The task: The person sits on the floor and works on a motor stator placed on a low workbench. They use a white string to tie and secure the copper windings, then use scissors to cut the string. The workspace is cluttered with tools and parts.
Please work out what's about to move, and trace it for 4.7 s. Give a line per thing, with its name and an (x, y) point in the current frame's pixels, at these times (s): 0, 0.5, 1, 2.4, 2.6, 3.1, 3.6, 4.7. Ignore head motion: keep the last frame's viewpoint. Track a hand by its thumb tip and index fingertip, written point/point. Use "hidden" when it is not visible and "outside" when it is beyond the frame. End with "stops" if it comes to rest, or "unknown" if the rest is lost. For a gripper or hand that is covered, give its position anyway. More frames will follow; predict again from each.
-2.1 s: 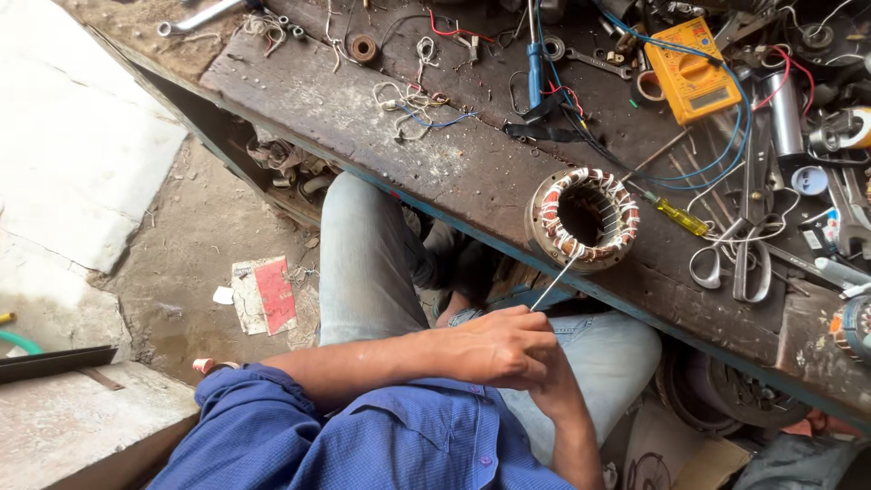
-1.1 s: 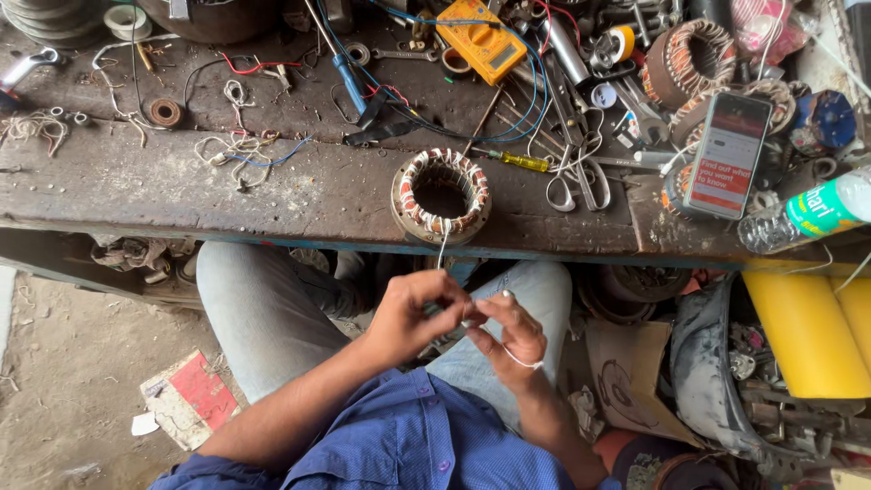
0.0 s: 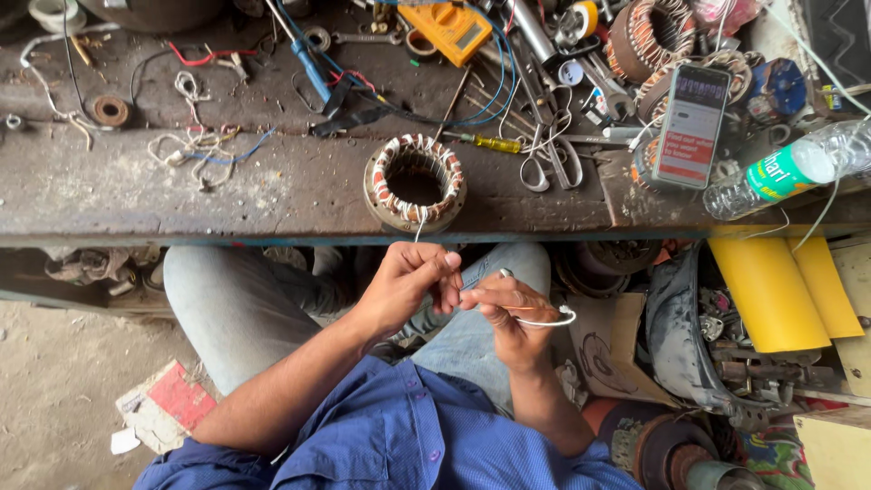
white lacing string: (544, 323) (454, 303) (458, 293) (460, 281) (442, 276) (436, 277) (477, 286) (440, 299)
thin copper wire needle: (506, 306) (503, 268) (493, 255) (496, 257) hidden hidden hidden hidden
left hand: (452, 253)/(452, 283) (431, 213)/(419, 182) (431, 214)/(416, 185) (425, 217)/(407, 200) (426, 214)/(406, 199) (436, 209)/(426, 209) (440, 203)/(429, 199) (441, 208)/(435, 199)
right hand: (488, 309)/(477, 295) (493, 267)/(491, 253) (481, 258)/(478, 245) (476, 248)/(474, 235) (465, 249)/(463, 238) (447, 240)/(449, 234) (441, 237)/(443, 234) (430, 249)/(428, 241)

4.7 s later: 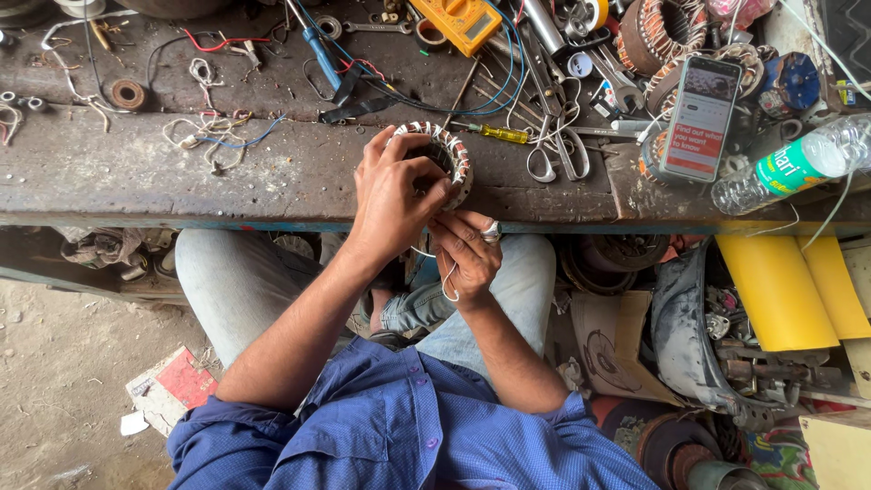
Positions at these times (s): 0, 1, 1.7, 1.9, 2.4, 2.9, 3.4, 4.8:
white lacing string: (442, 276) (449, 254) (501, 256) (508, 239) (453, 230) (453, 224) (469, 219) (452, 258)
left hand: (444, 187)/(438, 178) (476, 339)/(480, 344) (452, 359)/(460, 355) (420, 284)/(420, 280) (444, 213)/(439, 187) (448, 215)/(442, 184) (455, 228)/(442, 184) (463, 326)/(464, 300)
right hand: (433, 228)/(430, 219) (444, 250)/(484, 213) (509, 233)/(487, 221) (515, 235)/(493, 242) (493, 218)/(496, 246) (455, 242)/(463, 229) (491, 246)/(481, 265) (456, 315)/(451, 316)

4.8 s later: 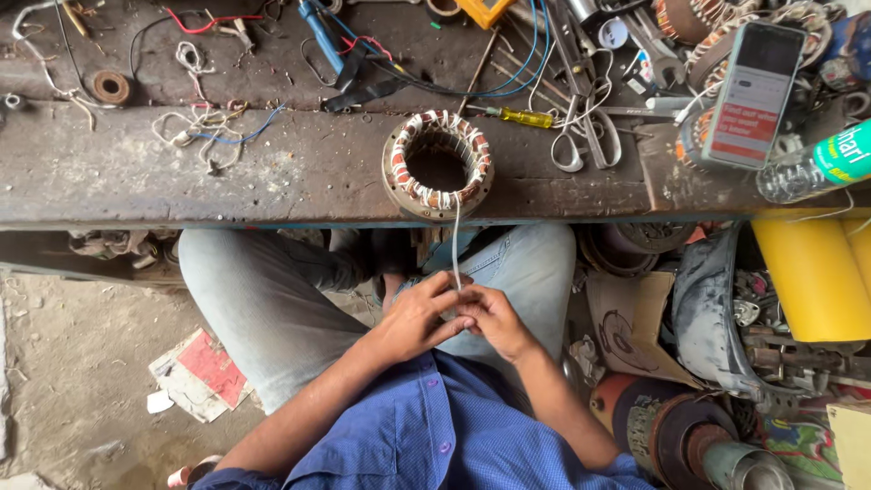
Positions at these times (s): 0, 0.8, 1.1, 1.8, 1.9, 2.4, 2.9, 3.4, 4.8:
white lacing string: (456, 248) (451, 264) (442, 258) (422, 245) (412, 242) (466, 222) (498, 93) (525, 155) (510, 113)
thin copper wire needle: hidden (520, 280) (508, 277) (475, 269) (492, 256) (543, 182) (578, 91) hidden (568, 117)
left hand: (468, 322)/(469, 295) (420, 284)/(410, 260) (454, 303)/(457, 289) (422, 261)/(419, 259) (408, 243)/(404, 240) (436, 204)/(424, 179) (498, 57)/(472, 27) (487, 68)/(470, 64) (493, 86)/(468, 76)
right hand: (461, 305)/(456, 306) (520, 268)/(517, 256) (468, 283)/(465, 272) (500, 282)/(504, 277) (500, 275)/(509, 271) (527, 220)/(542, 218) (554, 123)/(564, 121) (558, 139)/(565, 135) (560, 131)/(559, 138)

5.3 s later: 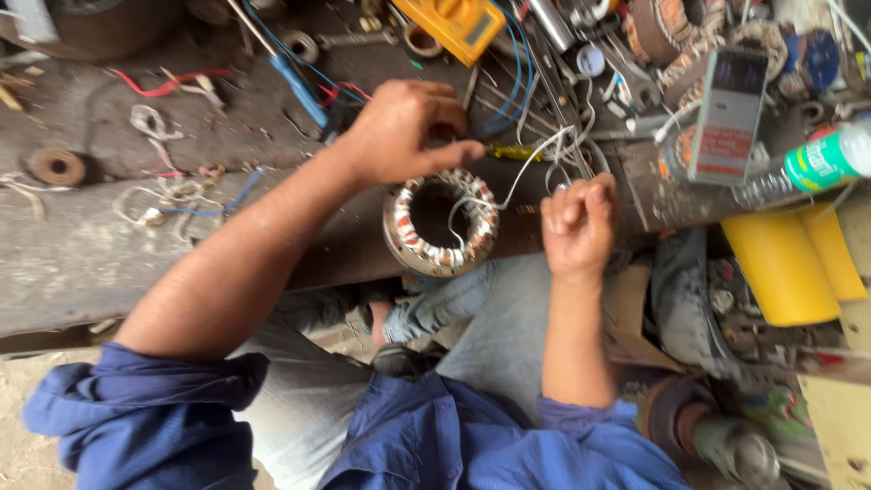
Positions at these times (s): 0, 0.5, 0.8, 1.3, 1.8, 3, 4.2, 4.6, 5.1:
white lacing string: (517, 184) (510, 253) (486, 280) (537, 243) (552, 250) (612, 257) (486, 268) (531, 290) (527, 329)
thin copper wire needle: (560, 225) (565, 281) (536, 305) (633, 262) hidden hidden hidden hidden (482, 293)
right hand: (596, 193)/(587, 200) (576, 285)/(580, 290) (538, 310)/(543, 319) (609, 289)/(603, 287) (676, 280)/(653, 286) (772, 250)/(757, 246) (543, 283)/(515, 324) (501, 297)/(500, 276) (484, 290)/(500, 288)

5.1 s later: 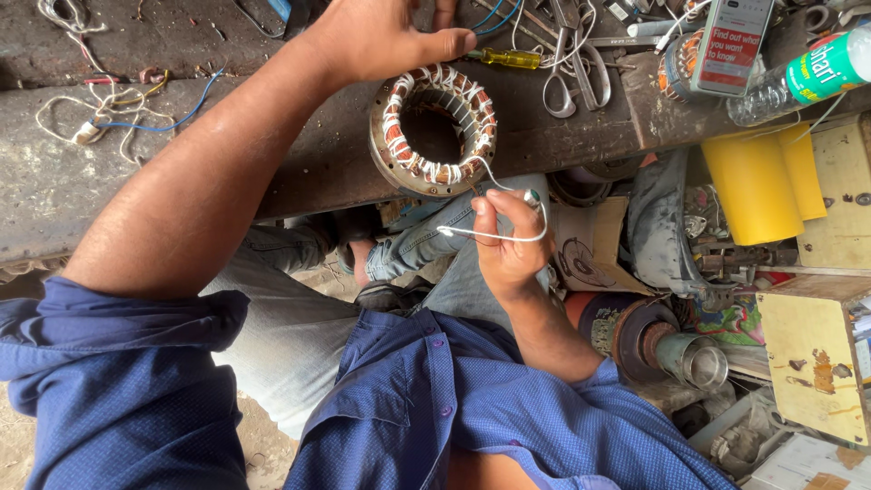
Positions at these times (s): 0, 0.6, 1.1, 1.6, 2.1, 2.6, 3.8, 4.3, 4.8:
white lacing string: (524, 234) (514, 223) (513, 205) (489, 161) (504, 180) (518, 122) hidden (551, 215) (430, 228)
thin copper wire needle: (476, 201) (472, 193) (468, 186) (460, 155) (437, 110) (442, 62) hidden hidden hidden
left hand: (470, 49)/(439, 36) (454, 107)/(457, 81) (447, 152)/(445, 133) (447, 144)/(452, 134) (433, 15)/(440, 16) outside/(309, 12) unknown
right hand: (478, 199)/(496, 192) (457, 192)/(476, 188) (490, 186)/(481, 189) (515, 204)/(503, 153) (560, 175)/(527, 170) (516, 161)/(521, 160) (480, 194)/(505, 169) (485, 195)/(502, 173) (487, 172)/(506, 174)

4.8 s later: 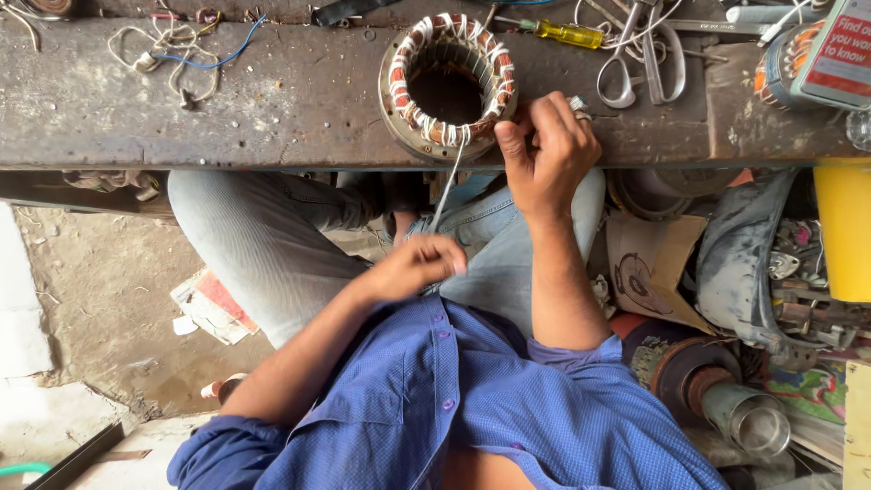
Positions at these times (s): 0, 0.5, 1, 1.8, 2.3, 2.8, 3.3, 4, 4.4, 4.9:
white lacing string: (446, 191) (446, 180) (438, 184) (442, 188) (438, 184) (416, 194) (428, 190) (445, 214) (461, 214) (492, 225)
left hand: (456, 266)/(459, 269) (455, 231)/(454, 235) (459, 245)/(455, 240) (464, 242)/(461, 239) (461, 247)/(458, 242) (464, 277)/(465, 270) (428, 247)/(436, 240) (413, 262)/(418, 260) (425, 206)/(427, 209) (426, 124)/(402, 70)
right hand: (495, 125)/(528, 138) (500, 122)/(524, 137) (500, 110)/(521, 124) (512, 110)/(522, 120) (518, 117)/(527, 131) (514, 177)/(512, 168) (441, 285)/(434, 232) (504, 266)/(496, 267) (501, 275)/(482, 279) (586, 238)/(576, 243)

